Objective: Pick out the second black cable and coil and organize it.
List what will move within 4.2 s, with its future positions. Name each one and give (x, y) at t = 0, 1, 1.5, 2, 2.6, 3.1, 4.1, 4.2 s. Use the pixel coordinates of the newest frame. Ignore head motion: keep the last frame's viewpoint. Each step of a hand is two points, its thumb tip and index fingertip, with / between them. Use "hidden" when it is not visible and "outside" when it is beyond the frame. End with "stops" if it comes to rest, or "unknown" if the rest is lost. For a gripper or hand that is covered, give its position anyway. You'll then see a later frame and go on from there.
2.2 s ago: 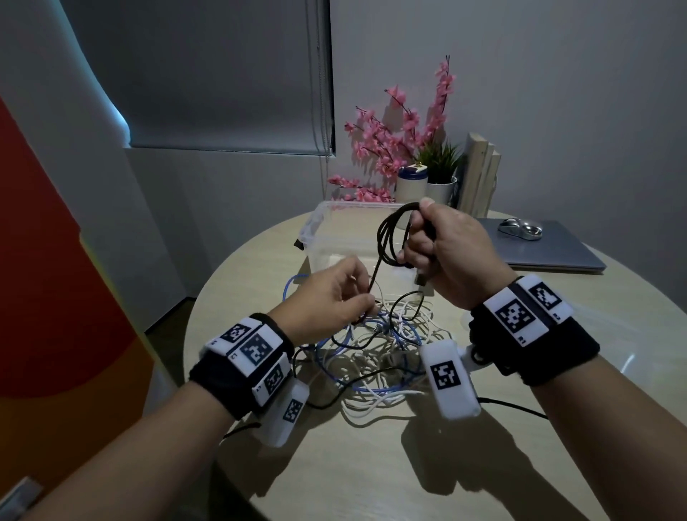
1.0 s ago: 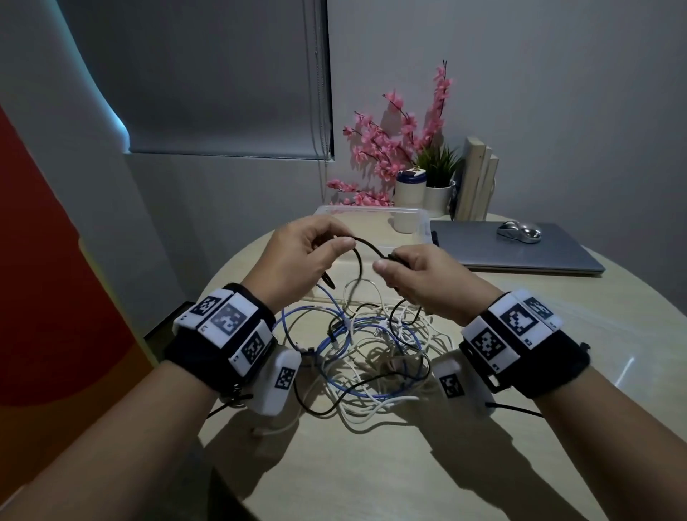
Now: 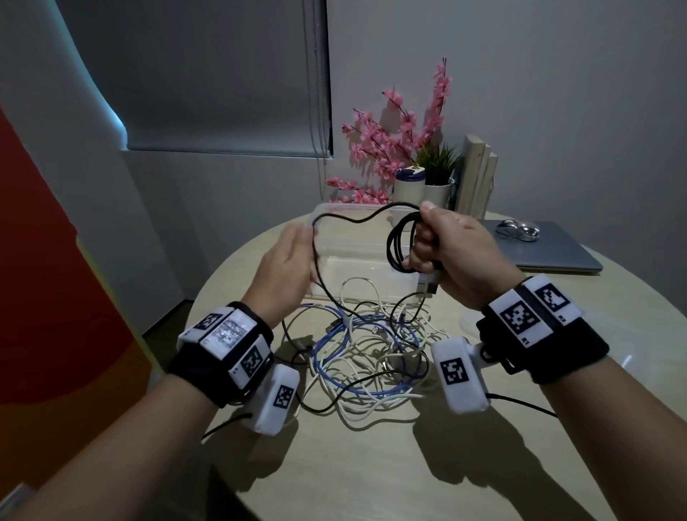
black cable: (401, 238) (420, 233) (430, 238) (434, 219) (402, 236) (416, 219) (415, 227) (403, 235)
left hand: (311, 220)/(322, 237) (386, 293)/(389, 307) (401, 335)/(422, 329) (375, 255)/(396, 257) (370, 281)/(379, 279) (368, 293)/(377, 297) (370, 303)/(379, 304) (364, 273)/(376, 274)
right hand: (420, 204)/(431, 234) (428, 189)/(415, 206) (428, 205)/(422, 212) (419, 220)/(413, 226) (421, 196)/(418, 228) (456, 183)/(443, 206) (408, 221)/(400, 220) (391, 243)/(388, 244)

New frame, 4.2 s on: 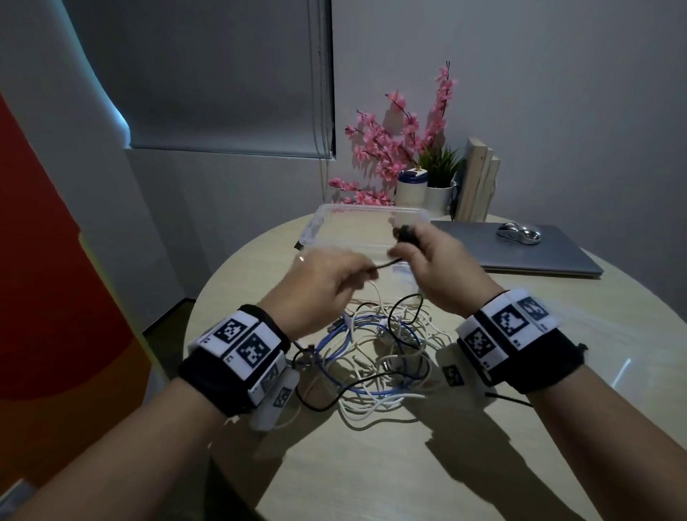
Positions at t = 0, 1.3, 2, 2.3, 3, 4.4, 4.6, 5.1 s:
black cable: (407, 236) (380, 263) (386, 265) (385, 265) (393, 276) (382, 270) (389, 268) (385, 273)
left hand: (368, 274)/(379, 275) (372, 244)/(377, 254) (375, 256)/(379, 208) (373, 246)/(365, 252) (346, 260)/(348, 260) (376, 299)/(370, 278) (372, 295)/(359, 290) (373, 289)/(385, 292)
right hand: (395, 244)/(391, 245) (388, 256)/(377, 253) (393, 256)/(378, 253) (391, 256)/(377, 251) (402, 263)/(392, 260) (390, 256)/(380, 233) (396, 253)/(386, 233) (391, 258)/(373, 252)

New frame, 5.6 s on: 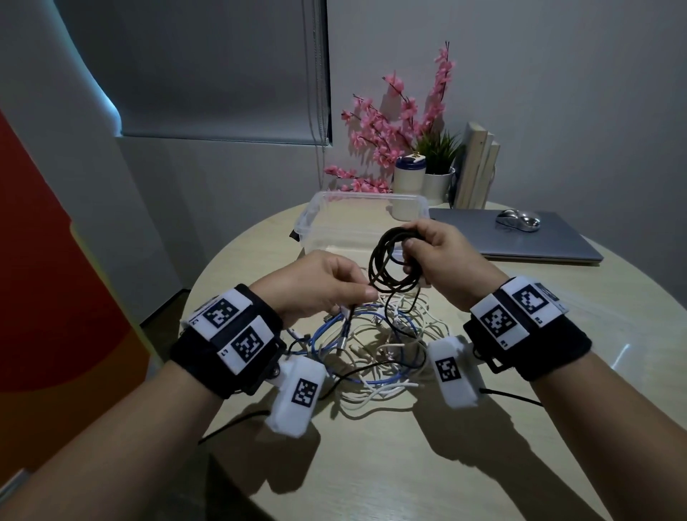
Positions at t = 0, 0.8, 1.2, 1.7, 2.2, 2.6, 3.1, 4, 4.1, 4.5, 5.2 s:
black cable: (393, 260) (383, 251) (375, 247) (378, 255) (363, 250) (367, 251) (371, 253) (373, 270) (374, 276) (376, 266) (373, 269)
left hand: (377, 295)/(368, 298) (342, 241)/(342, 243) (341, 237)/(360, 234) (346, 268)/(371, 254) (364, 240)/(359, 234) (367, 243)/(371, 244) (368, 239)/(374, 234) (372, 221)/(367, 260) (373, 224)/(370, 266) (363, 232)/(373, 257) (364, 245)/(366, 255)
right hand: (405, 241)/(390, 236) (391, 236)/(382, 232) (387, 233)/(372, 220) (389, 236)/(377, 221) (371, 246)/(365, 235) (376, 243)/(371, 232) (384, 242)/(382, 231) (378, 248)/(362, 238) (376, 250)/(358, 239) (379, 245)/(366, 216) (372, 253)/(365, 247)

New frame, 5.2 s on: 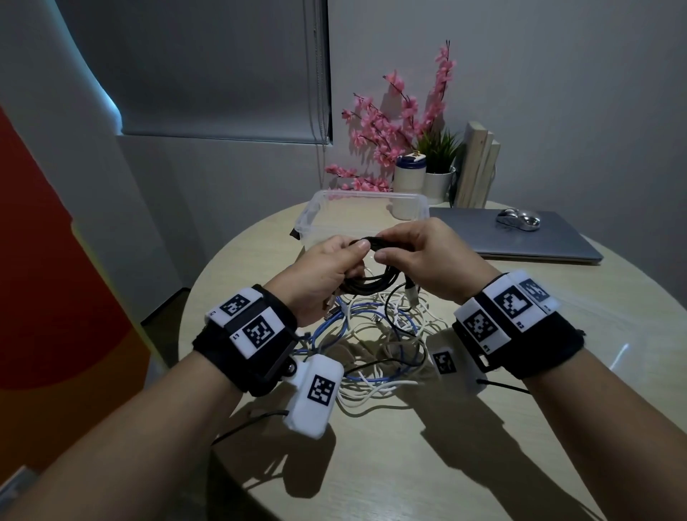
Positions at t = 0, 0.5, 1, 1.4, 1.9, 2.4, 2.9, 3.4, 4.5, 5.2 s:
black cable: (374, 267) (388, 255) (390, 252) (388, 249) (384, 243) (371, 246) (365, 249) (368, 249) (357, 247) (358, 244)
left hand: (364, 243)/(367, 253) (370, 257)/(355, 266) (387, 271)/(378, 275) (353, 257)/(352, 262) (356, 256)/(357, 244) (337, 258)/(353, 260) (338, 252)/(346, 260) (349, 261)/(340, 251) (338, 261)/(325, 248) (341, 266)/(322, 252)
right hand: (373, 252)/(365, 246) (394, 235)/(390, 240) (393, 229)/(387, 222) (394, 233)/(384, 226) (391, 226)/(382, 216) (379, 234)/(367, 215) (373, 247)/(360, 222) (366, 262)/(374, 211) (356, 259)/(364, 207) (361, 249)/(359, 196)

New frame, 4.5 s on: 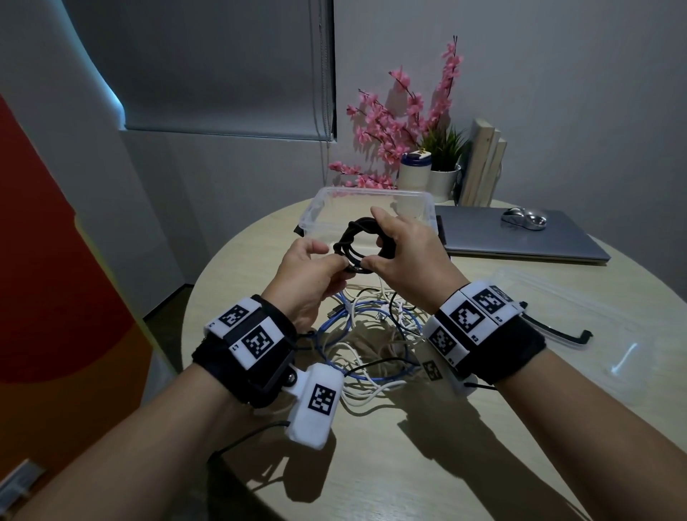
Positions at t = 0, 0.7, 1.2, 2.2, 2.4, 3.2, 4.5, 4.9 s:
black cable: (363, 245) (364, 241) (368, 252) (370, 253) (373, 250) (357, 257) (369, 272) (373, 266)
left hand: (344, 258)/(331, 245) (346, 263)/(327, 249) (354, 256)/(339, 249) (364, 260)/(362, 248) (345, 222)/(370, 251) (343, 219)/(345, 247) (354, 237)/(364, 263) (359, 224)/(365, 258)
right hand: (362, 256)/(370, 204) (366, 246)/(366, 193) (363, 263)/(361, 220) (379, 235)/(364, 222) (381, 231)/(368, 220) (378, 258)/(364, 248) (376, 258)/(392, 257) (369, 260)/(390, 257)

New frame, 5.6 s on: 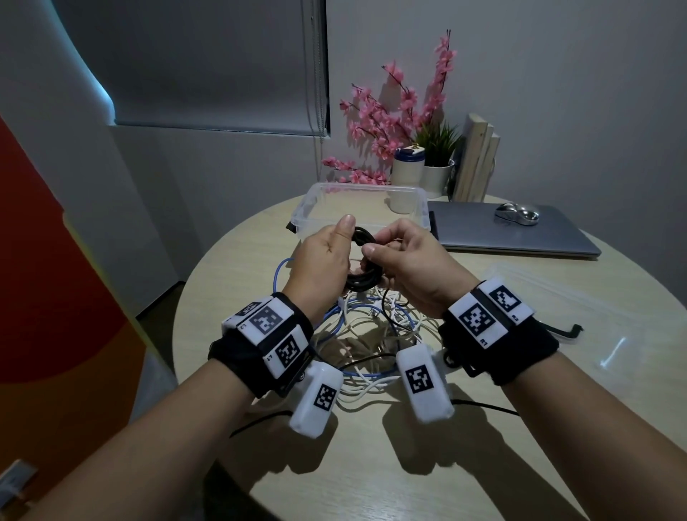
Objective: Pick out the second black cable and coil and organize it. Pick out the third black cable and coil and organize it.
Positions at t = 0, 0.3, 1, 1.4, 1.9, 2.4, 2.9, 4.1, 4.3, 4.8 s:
black cable: (363, 260) (354, 260) (304, 291) (222, 291) (241, 317) (237, 321) hidden hidden hidden hidden
thin black cable: (363, 359) (363, 359) (363, 359) (363, 359) (302, 374) (310, 273) (340, 224) (420, 182) (436, 176) (461, 153)
left hand: (349, 213)/(357, 250) (339, 213)/(342, 253) (292, 277)/(287, 269) (210, 282)/(207, 281) (227, 304)/(234, 303) (277, 244)/(291, 265) (318, 234)/(322, 236) (398, 297)/(400, 305) (397, 273)/(402, 290) (405, 274)/(393, 266)
right hand: (365, 248)/(377, 240) (362, 249)/(362, 246) (314, 276)/(318, 277) (278, 319)/(277, 320) (298, 327)/(288, 329) (318, 238)/(315, 240) (361, 216)/(367, 242) (418, 200)/(415, 223) (432, 188)/(429, 212) (450, 148)/(442, 169)

